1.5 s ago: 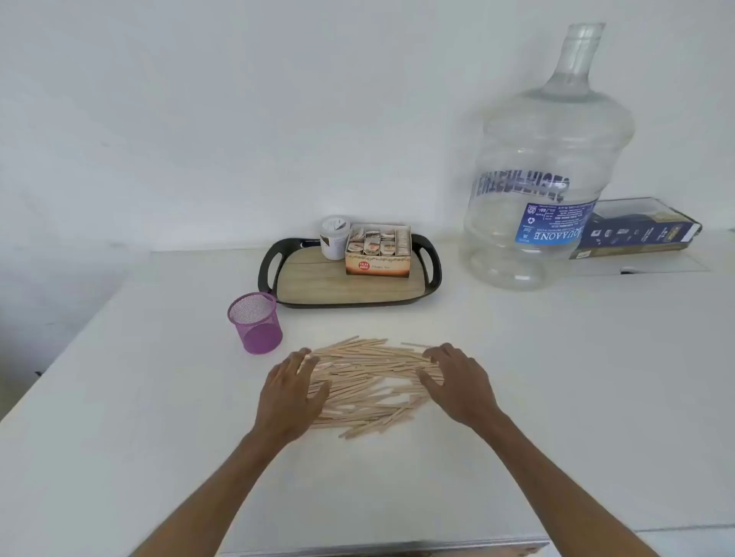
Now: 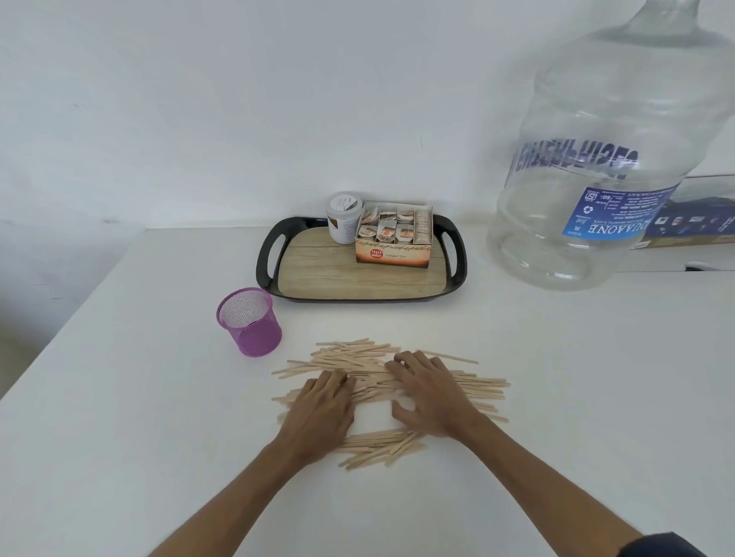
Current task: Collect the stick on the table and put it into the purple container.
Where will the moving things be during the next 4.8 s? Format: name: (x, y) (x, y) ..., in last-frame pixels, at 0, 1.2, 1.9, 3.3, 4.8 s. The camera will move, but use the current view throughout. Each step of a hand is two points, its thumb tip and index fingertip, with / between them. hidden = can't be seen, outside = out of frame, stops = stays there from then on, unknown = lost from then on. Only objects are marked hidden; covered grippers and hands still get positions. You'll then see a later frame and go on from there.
bunch of wooden sticks: (327, 388) (314, 314) (321, 299) (331, 349) (335, 353)
bunch of wooden sticks: (416, 381) (417, 309) (408, 304) (406, 341) (408, 347)
left hand: (352, 408)/(350, 383) (329, 322)/(318, 334) (341, 288)/(335, 320) (345, 327)/(350, 363) (350, 335)/(352, 370)
right hand: (392, 402)/(387, 367) (397, 312)/(421, 337) (370, 307)/(403, 324) (391, 325)/(402, 364) (392, 328)/(401, 365)

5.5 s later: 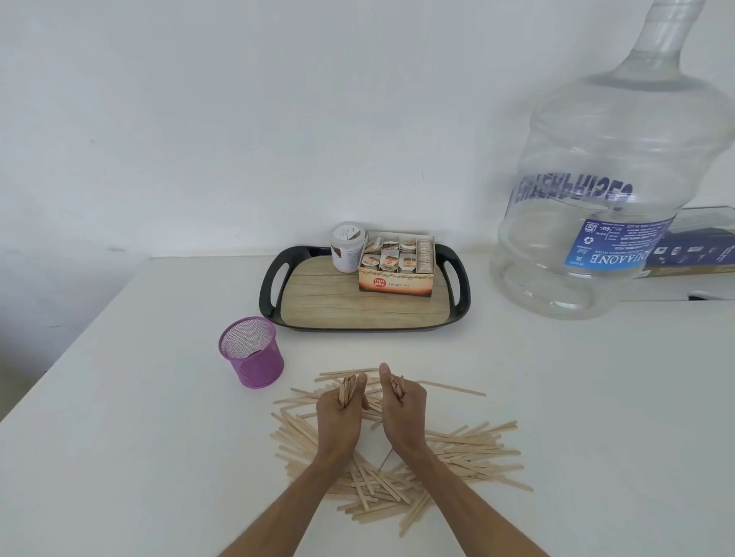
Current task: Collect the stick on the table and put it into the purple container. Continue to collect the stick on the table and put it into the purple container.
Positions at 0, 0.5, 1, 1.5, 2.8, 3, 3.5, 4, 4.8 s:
bunch of wooden sticks: (347, 390) (252, 332) (205, 307) (223, 291) (254, 338) stops
bunch of wooden sticks: (397, 387) (345, 333) (276, 314) (283, 309) (264, 338) stops
bunch of wooden sticks: hidden hidden hidden hidden hidden (321, 456) (318, 452) (323, 410) (319, 361)
bunch of wooden sticks: hidden hidden hidden hidden (347, 390) (349, 392) (358, 393) (364, 347) (405, 348)
left hand: (363, 374)/(364, 411) (263, 307)/(292, 332) (215, 297)/(235, 316) (239, 280)/(251, 303) (318, 490)/(336, 419) (323, 480)/(339, 429) (327, 464)/(335, 453) (311, 416)/(316, 421) (342, 349)/(330, 383)
right hand: (384, 364)/(397, 404) (346, 301)/(332, 327) (269, 282)/(241, 290) (273, 286)/(248, 294) (343, 398)/(349, 374) (340, 403)/(347, 375) (364, 390)/(347, 380) (371, 352)/(364, 366) (387, 338)/(403, 370)

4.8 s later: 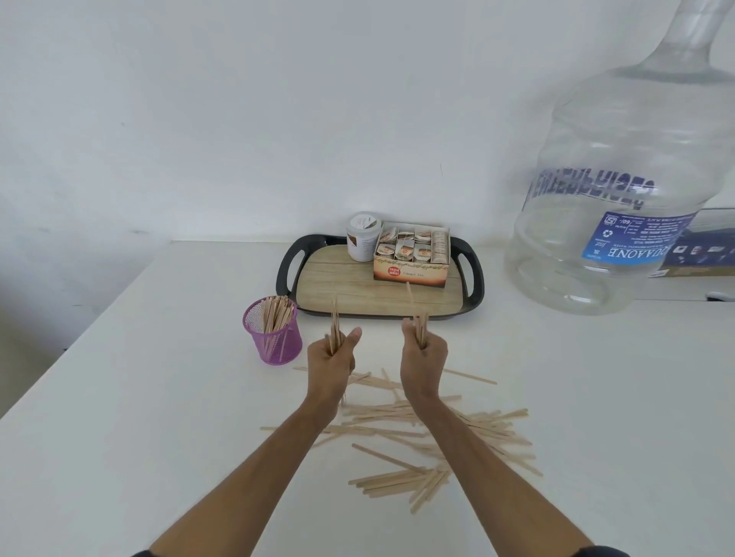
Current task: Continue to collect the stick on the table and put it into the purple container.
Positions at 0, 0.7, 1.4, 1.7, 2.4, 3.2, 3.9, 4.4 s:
bunch of wooden sticks: (335, 340) (353, 357) (347, 338) (355, 353) (356, 362) (357, 361) (356, 361) (334, 347)
bunch of wooden sticks: (420, 332) (413, 356) (410, 360) (411, 362) (412, 358) (413, 363) (407, 364) (388, 340)
left hand: (359, 330)/(346, 362) (375, 340)/(354, 376) (372, 324)/(352, 355) (378, 343)/(359, 369) (374, 339)/(365, 376) (369, 338)/(373, 377) (374, 342)/(366, 381) (344, 325)/(362, 365)
right hand: (403, 322)/(418, 352) (399, 338)/(409, 371) (396, 344)/(407, 378) (397, 346)/(404, 380) (402, 336)/(407, 373) (391, 345)/(408, 378) (394, 345)/(401, 381) (375, 322)/(373, 361)

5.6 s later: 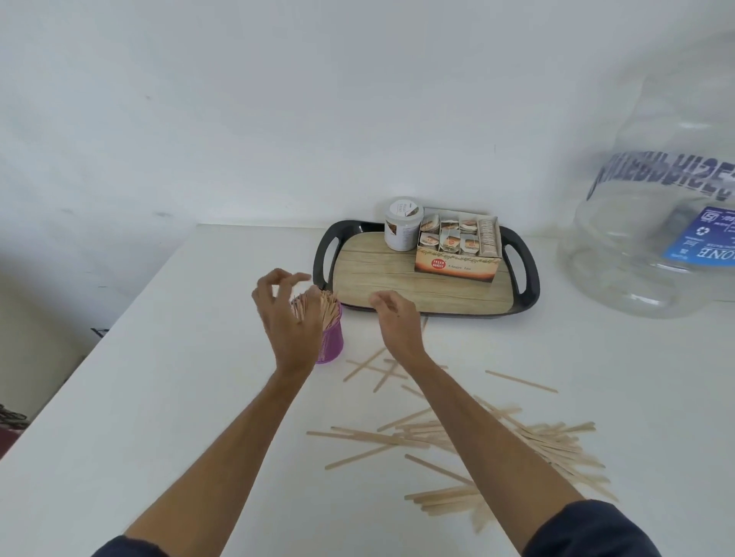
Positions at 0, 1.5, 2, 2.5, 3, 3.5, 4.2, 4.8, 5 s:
bunch of wooden sticks: hidden (433, 411) (432, 410) (431, 404) (423, 402) (429, 373) (404, 315) (413, 329) (423, 342)
bunch of wooden sticks: hidden (506, 424) (508, 424) (507, 425) (492, 415) (499, 393) (528, 330) (501, 348) (501, 360)
left hand: (311, 290)/(310, 280) (443, 418)/(440, 395) (440, 415)/(446, 387) (444, 404)/(451, 389) (422, 409)/(436, 402) (424, 375)/(430, 377) (428, 305)/(414, 342) (432, 317)/(422, 361) (440, 327)/(422, 365)
right hand: (372, 298)/(367, 299) (513, 433)/(499, 418) (485, 449)/(489, 411) (484, 459)/(483, 413) (486, 421)/(483, 418) (501, 396)/(497, 396) (506, 305)/(521, 355) (478, 328)/(498, 370) (486, 335)/(493, 376)

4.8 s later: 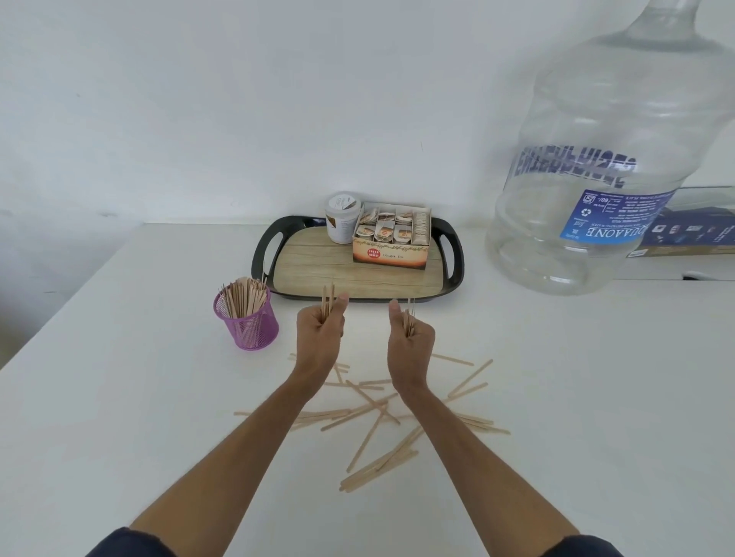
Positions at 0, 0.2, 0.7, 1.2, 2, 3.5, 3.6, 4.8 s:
bunch of wooden sticks: (326, 308) (334, 319) (332, 333) (331, 348) (325, 356) (312, 345) (302, 340) (236, 297)
bunch of wooden sticks: (409, 322) (408, 333) (403, 327) (390, 356) (389, 351) (379, 343) (377, 334) (253, 298)
left hand: (345, 296)/(335, 337) (352, 305)/(332, 339) (350, 318)/(333, 355) (352, 335)/(331, 367) (336, 337)/(331, 378) (319, 326)/(338, 366) (309, 319)/(332, 357) (207, 262)/(211, 258)
right hand: (390, 305)/(404, 342) (395, 311)/(401, 348) (388, 304)/(403, 340) (377, 333)/(388, 370) (375, 331)/(383, 368) (367, 326)/(369, 368) (363, 317)/(359, 352) (275, 262)/(269, 262)

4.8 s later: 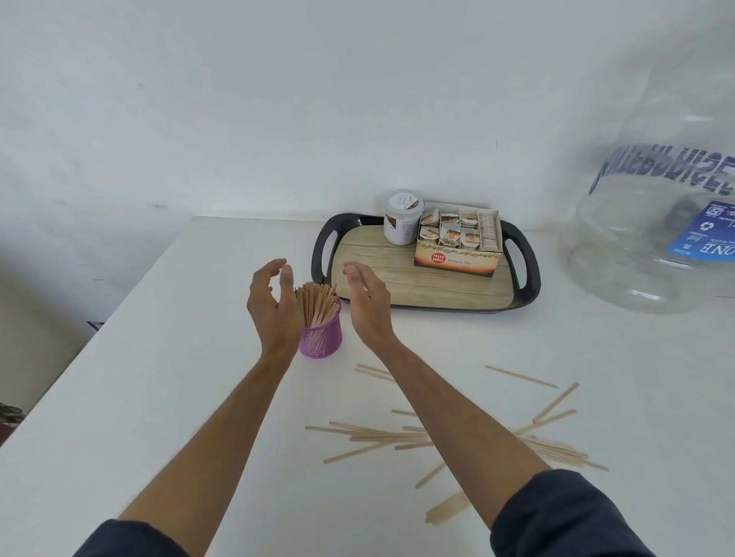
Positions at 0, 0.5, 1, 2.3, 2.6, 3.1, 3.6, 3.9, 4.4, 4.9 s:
bunch of wooden sticks: (367, 435) (367, 435) (412, 431) (396, 420) (395, 425) (392, 393) (402, 339) (411, 336) (415, 350) (405, 354)
bunch of wooden sticks: hidden hidden (535, 439) (482, 441) (480, 440) (479, 407) (506, 350) (531, 337) (494, 352) (461, 360)
left hand: (284, 269)/(285, 264) (413, 387)/(398, 345) (433, 454)/(425, 402) (409, 435)/(406, 404) (401, 430)/(404, 425) (382, 401)/(387, 405) (393, 360)/(411, 367) (415, 347)/(413, 365) (429, 358)/(412, 392) (424, 360)/(404, 393)
right hand: (350, 269)/(341, 268) (436, 331)/(432, 328) (533, 410)/(529, 379) (472, 455)/(471, 428) (475, 434)/(466, 427) (492, 419)/(484, 409) (510, 365)/(506, 374) (528, 317)/(528, 356) (474, 332)/(495, 380) (445, 350)/(469, 386)

